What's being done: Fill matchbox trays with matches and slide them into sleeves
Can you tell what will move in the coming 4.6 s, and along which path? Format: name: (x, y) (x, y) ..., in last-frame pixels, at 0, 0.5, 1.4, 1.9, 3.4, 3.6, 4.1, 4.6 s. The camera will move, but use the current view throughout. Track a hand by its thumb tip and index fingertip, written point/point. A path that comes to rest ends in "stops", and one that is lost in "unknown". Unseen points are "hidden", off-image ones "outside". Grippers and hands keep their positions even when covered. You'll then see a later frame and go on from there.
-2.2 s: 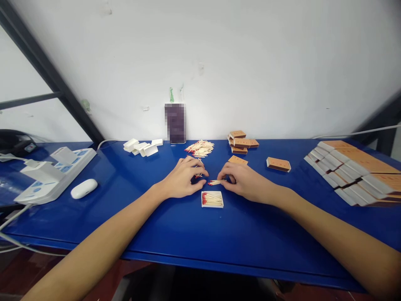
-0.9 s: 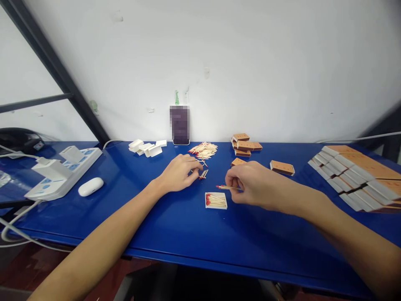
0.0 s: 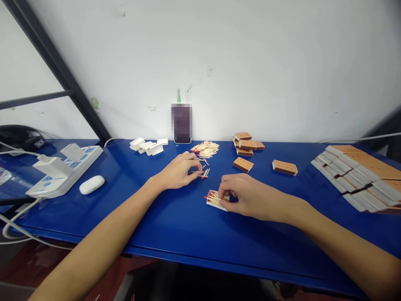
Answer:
left hand: (202, 172)/(202, 173) (209, 169)/(213, 164) (209, 172)/(208, 173) (210, 171)/(213, 170) (213, 176)/(214, 171) (208, 177)/(204, 170) (206, 176)/(203, 177) (205, 174)/(202, 177)
right hand: (222, 200)/(226, 204) (213, 210)/(202, 196) (219, 199)/(220, 203) (234, 188)/(237, 191) (224, 173)/(222, 174) (219, 188)/(212, 186) (219, 192)/(213, 185) (221, 187)/(212, 178)

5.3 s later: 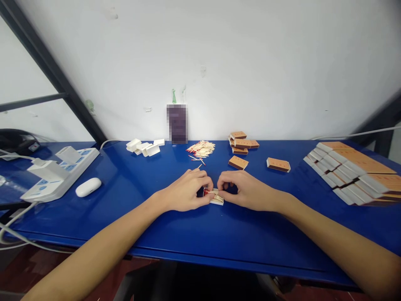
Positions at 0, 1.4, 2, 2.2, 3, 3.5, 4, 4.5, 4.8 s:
white matchbox tray: (214, 197) (211, 195) (212, 194) (211, 188) (211, 186) (208, 180) (212, 187) (207, 197) hidden
orange matchbox sleeve: (238, 163) (238, 163) (238, 163) (238, 163) (238, 163) (224, 181) (228, 185) (217, 194) (218, 197)
red-tipped match: hidden (215, 184) (217, 185) (219, 174) hidden hidden hidden hidden hidden
left hand: (214, 197)/(210, 194) (211, 204)/(217, 180) (211, 204)/(213, 191) (210, 195)/(213, 187) (211, 196)/(211, 181) (207, 189)/(208, 174) (209, 197)/(212, 183) (213, 216)/(213, 188) (211, 206)/(208, 193)
right hand: (220, 192)/(224, 196) (220, 177)/(217, 182) (222, 183)/(224, 188) (226, 174)/(228, 179) (234, 165)/(233, 158) (228, 188)/(222, 177) (231, 192)/(225, 183) (218, 203)/(213, 192) (218, 206)/(212, 195)

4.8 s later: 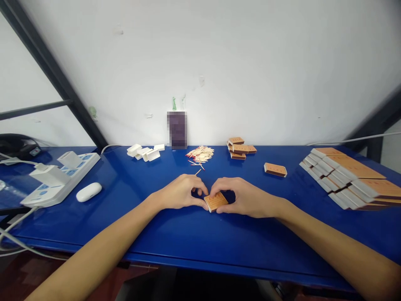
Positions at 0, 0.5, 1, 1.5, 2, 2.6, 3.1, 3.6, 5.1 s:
orange matchbox sleeve: (216, 201) (257, 156) (273, 163) (281, 166) stops
white matchbox tray: (152, 156) (152, 156) (152, 155) (207, 206) (210, 216) stops
orange matchbox sleeve: hidden hidden hidden (239, 147) (232, 171) stops
pile of red-tipped matches: (200, 154) (200, 154) (200, 154) (200, 154) (200, 154) (200, 154) (198, 157) (195, 158) (205, 167)
red-tipped match: hidden hidden (195, 182) (196, 182) (196, 183) (206, 195) stops
left hand: (210, 211)/(207, 198) (198, 178)/(195, 179) (153, 153)/(152, 151) (203, 195)/(206, 197) (199, 182)/(199, 173) (202, 193)/(202, 196) (205, 188)/(205, 190) (205, 187)/(204, 190) (201, 194)/(200, 194)
right hand: (216, 210)/(211, 199) (251, 159)/(247, 154) (271, 163)/(263, 155) (239, 152)/(235, 144) (232, 173)/(224, 168) (201, 168)/(202, 171) (189, 147)/(189, 149) (189, 154)/(186, 155) (215, 183)/(210, 184)

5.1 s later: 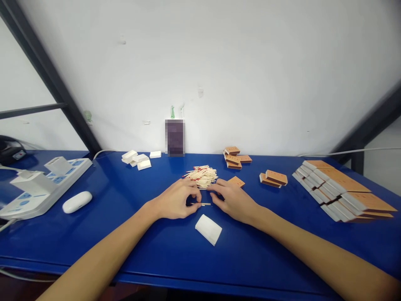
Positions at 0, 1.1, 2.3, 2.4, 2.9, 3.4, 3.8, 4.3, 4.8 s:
white matchbox tray: (209, 229) (207, 221) stops
red-tipped match: (204, 204) (207, 223) (207, 223) (207, 223) hidden hidden hidden hidden hidden
left hand: (199, 206)/(198, 205) (195, 191)/(192, 196) (190, 188)/(189, 192) (191, 187)/(189, 192) (209, 217)/(209, 216) (198, 210)/(203, 206) (203, 211)/(199, 212) (185, 195)/(184, 195) (194, 187)/(192, 189)
right hand: (213, 194)/(207, 194) (211, 223)/(210, 214) (217, 194)/(219, 199) (217, 192)/(218, 197) (229, 188)/(224, 194) (213, 204)/(206, 205) (209, 228)/(205, 216) (213, 194)/(207, 193) (209, 190)/(210, 194)

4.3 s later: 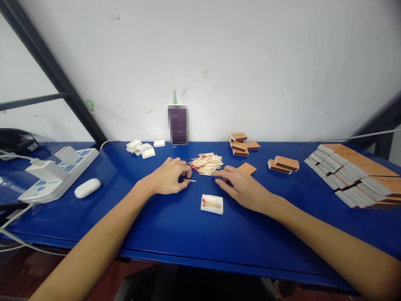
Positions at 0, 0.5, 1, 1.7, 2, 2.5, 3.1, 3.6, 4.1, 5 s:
small bunch of red-tipped matches: hidden (209, 184) (208, 183) (209, 183) (208, 182) (220, 186) (211, 203) (212, 203) hidden hidden
left hand: (190, 181)/(188, 181) (198, 173)/(197, 175) (197, 181)/(201, 178) (196, 172)/(200, 171) (200, 174)/(202, 174) (211, 195)/(211, 196) (195, 174)/(199, 174) (207, 198)/(205, 193) (208, 214)/(207, 200) (199, 177)/(202, 172)
right hand: (217, 179)/(212, 179) (214, 176)/(214, 180) (218, 183)/(217, 186) (215, 181)/(214, 186) (213, 183)/(214, 187) (225, 189)/(229, 190) (220, 206)/(222, 207) (221, 203)/(221, 204) (215, 198)/(218, 202) (214, 177)/(214, 181)

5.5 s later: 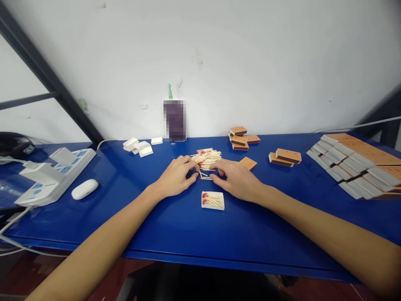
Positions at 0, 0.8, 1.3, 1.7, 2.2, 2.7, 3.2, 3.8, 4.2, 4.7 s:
left hand: (198, 174)/(198, 173) (192, 160)/(190, 169) (195, 169)/(194, 170) (196, 172)/(197, 173) (201, 168)/(201, 172) (194, 168)/(197, 168) (195, 171)/(198, 170) stops
right hand: (212, 175)/(210, 173) (206, 178)/(200, 173) (211, 171)/(208, 175) (211, 178)/(210, 174) (212, 179)/(211, 182) (213, 173)/(207, 169) (215, 173)/(206, 169) (214, 171)/(211, 173) (212, 171)/(211, 174) (207, 174)/(207, 175)

